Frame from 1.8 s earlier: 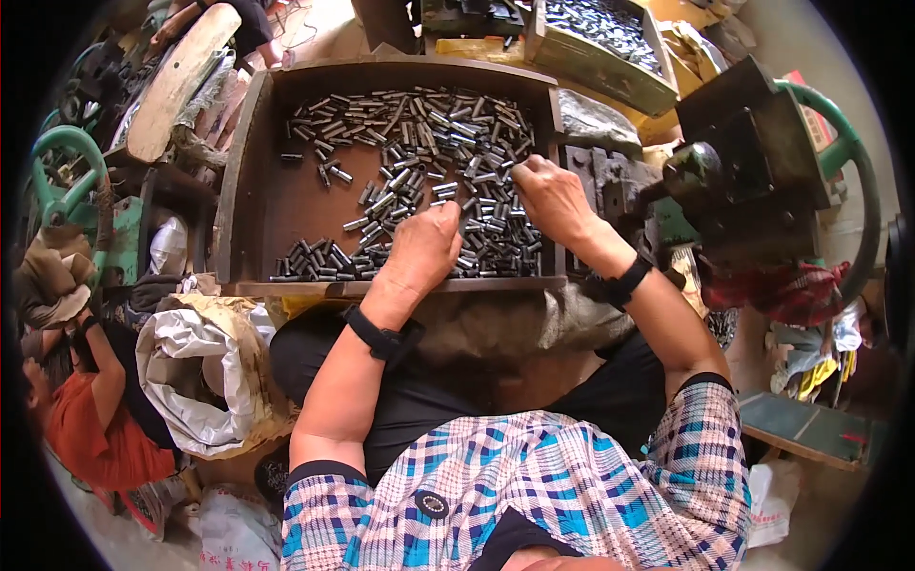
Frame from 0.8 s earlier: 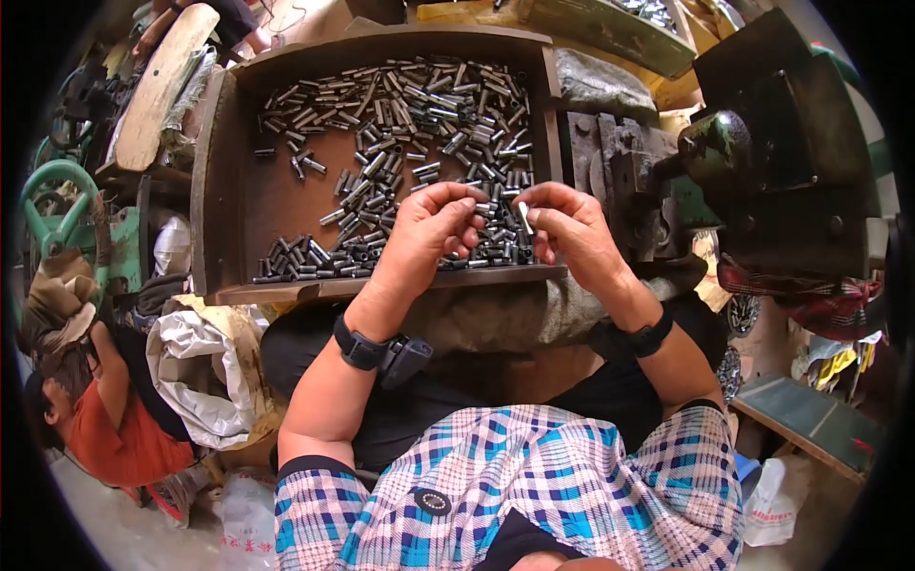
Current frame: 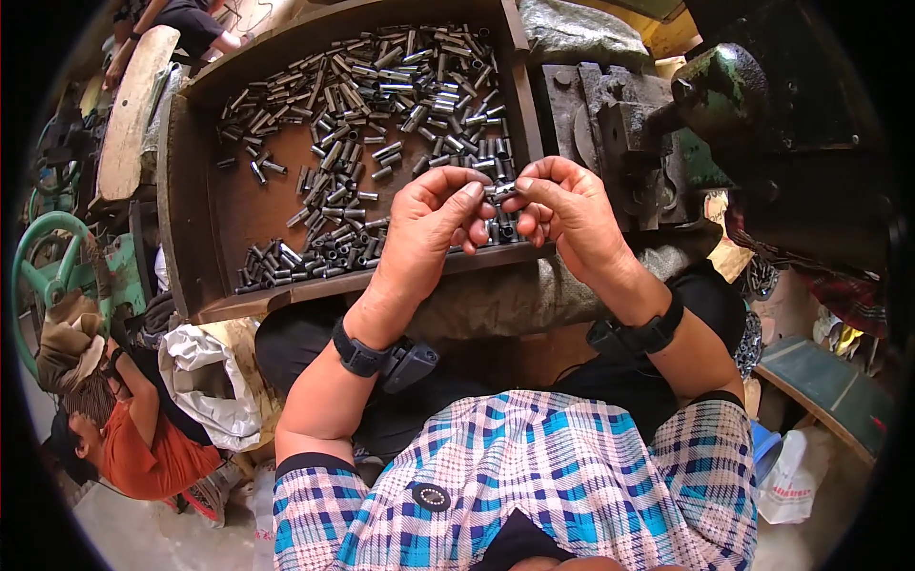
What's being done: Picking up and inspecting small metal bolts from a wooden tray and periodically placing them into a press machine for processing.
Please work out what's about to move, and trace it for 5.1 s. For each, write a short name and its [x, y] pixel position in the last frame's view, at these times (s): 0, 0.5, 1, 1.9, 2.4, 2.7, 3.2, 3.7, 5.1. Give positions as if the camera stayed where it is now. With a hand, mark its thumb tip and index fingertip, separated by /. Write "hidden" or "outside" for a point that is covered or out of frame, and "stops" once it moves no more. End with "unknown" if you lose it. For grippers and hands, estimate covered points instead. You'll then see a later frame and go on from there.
small shiny metal tube: [500, 190] [500, 190] [497, 192] [488, 211] hidden hidden hidden hidden hidden
left hand: [475, 186]/[484, 182] [472, 185]/[480, 185] [476, 183]/[479, 191] [485, 213]/[480, 203] [469, 207]/[470, 187] [362, 165]/[371, 155] [431, 187]/[417, 168] [421, 172]/[416, 161] [472, 201]/[470, 198]
right hand: [527, 177]/[524, 179] [527, 182]/[526, 185] [522, 181]/[526, 183] [499, 205]/[497, 223] [501, 192]/[504, 213] [469, 120]/[474, 116] [467, 129]/[474, 121] [482, 166]/[492, 157] [477, 221]/[489, 228]

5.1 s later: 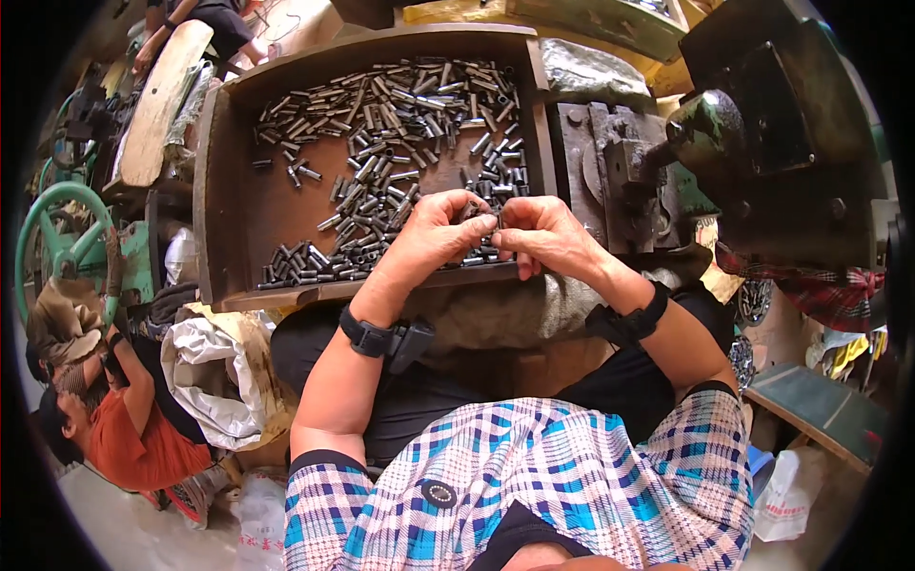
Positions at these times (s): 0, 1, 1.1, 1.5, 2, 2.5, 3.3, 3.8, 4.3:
bunch of small metal tubes: [472, 214] [482, 202] [478, 204] [488, 215] [476, 203] [469, 195] [495, 221] stops
left hand: [494, 220]/[491, 217] [500, 208]/[497, 213] [499, 211]/[497, 217] [508, 227]/[503, 226] [498, 210]/[497, 212] [486, 204]/[495, 198] [509, 225]/[508, 205] [514, 227]/[515, 202] [517, 228]/[522, 209]
right hand: [497, 237]/[506, 244] [514, 213]/[509, 217] [514, 215]/[511, 210] [512, 218]/[506, 209] [531, 194]/[531, 199] [531, 197]/[525, 200] [529, 211]/[529, 210] [536, 215]/[533, 216] [529, 221]/[530, 222]

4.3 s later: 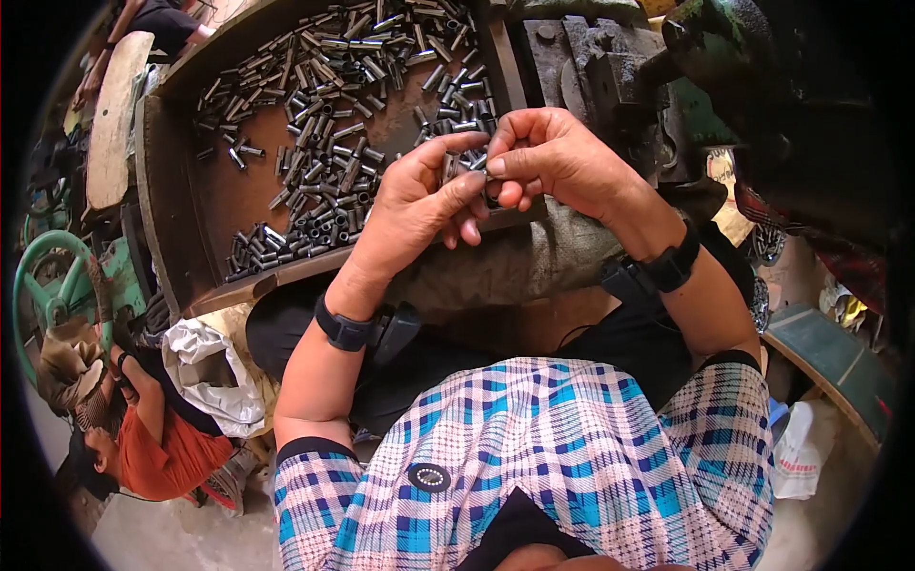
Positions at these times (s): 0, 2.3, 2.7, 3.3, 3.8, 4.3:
bunch of small metal tubes: [453, 166] [406, 144] [409, 150] [407, 150] [415, 153] [436, 167]
small shiny metal tube: [482, 166] [478, 151] [474, 149] [476, 146] [472, 148] [479, 156]
left hand: [478, 174]/[487, 148] [433, 150]/[436, 148] [431, 152]/[442, 143] [437, 149]/[441, 138] [447, 156]/[450, 143] [465, 163]/[463, 153]
right hand: [494, 163]/[497, 164] [493, 132]/[492, 141] [493, 131]/[490, 140] [499, 127]/[496, 137] stops

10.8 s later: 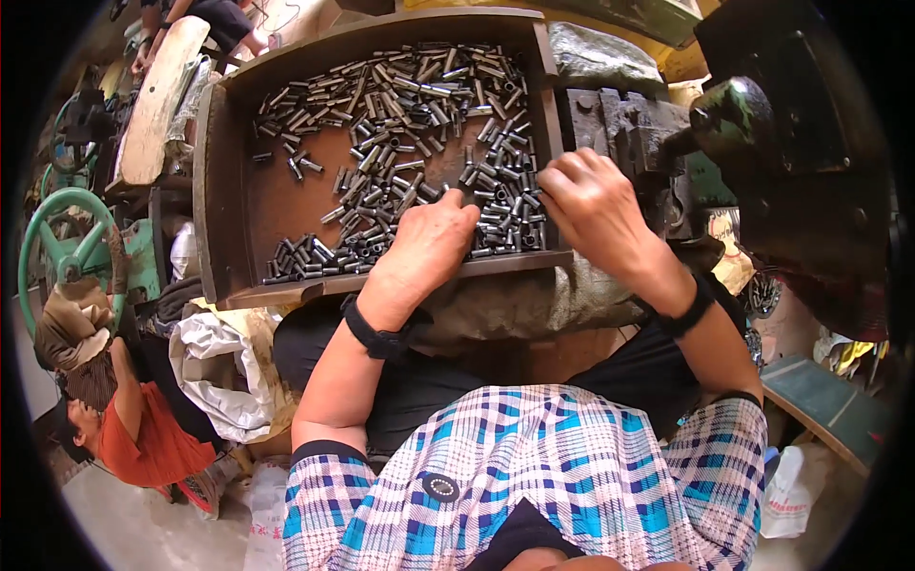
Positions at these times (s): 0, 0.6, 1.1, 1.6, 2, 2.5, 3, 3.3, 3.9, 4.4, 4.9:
small shiny metal tube: hidden hidden hidden [527, 190] [527, 199] [533, 190] [526, 201] [528, 201] [533, 208] [528, 210] [526, 219]
left hand: [465, 231]/[460, 224] [467, 225]/[460, 216] [472, 228]/[459, 212] [493, 205]/[484, 198] [497, 191]/[500, 184] [498, 191]/[506, 188] [502, 195]/[509, 188] [504, 197]/[511, 188] [513, 212]/[518, 197] [509, 210]/[507, 206] [518, 223]/[513, 218]
right hand: [555, 194]/[552, 184] [506, 118]/[494, 110] [493, 128]/[491, 123] [534, 180]/[527, 178] [538, 189]/[529, 185] [547, 194]/[537, 182] [547, 195]/[535, 194] [548, 191]/[539, 190] [556, 196]/[552, 196] [553, 199]/[548, 196] [548, 206]/[544, 204]

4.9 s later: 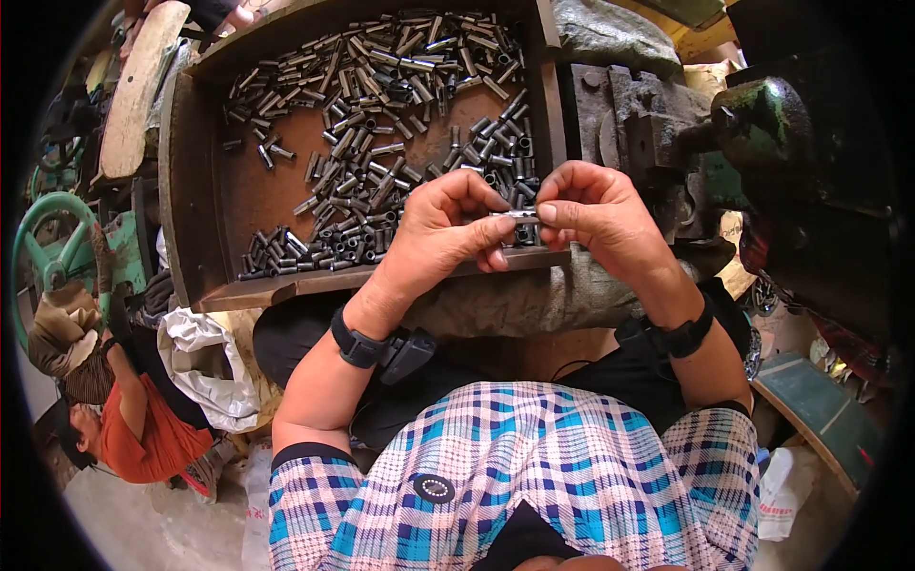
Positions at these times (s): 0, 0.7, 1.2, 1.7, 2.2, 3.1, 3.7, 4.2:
small shiny metal tube: [520, 216] [497, 232] [488, 237] [498, 234] hidden hidden hidden hidden
left hand: [510, 221]/[505, 213] [483, 148]/[541, 192] [483, 154]/[539, 198] [501, 155]/[540, 206] [516, 189]/[511, 213] [446, 200]/[433, 188] [430, 197]/[421, 190] [442, 195]/[426, 183]
right hand: [547, 202]/[542, 199] [522, 225]/[518, 240] [509, 237]/[503, 252] [511, 237]/[504, 246] [511, 229]/[528, 220] [504, 133]/[492, 122] [507, 88]/[510, 84] [495, 171]/[497, 164]

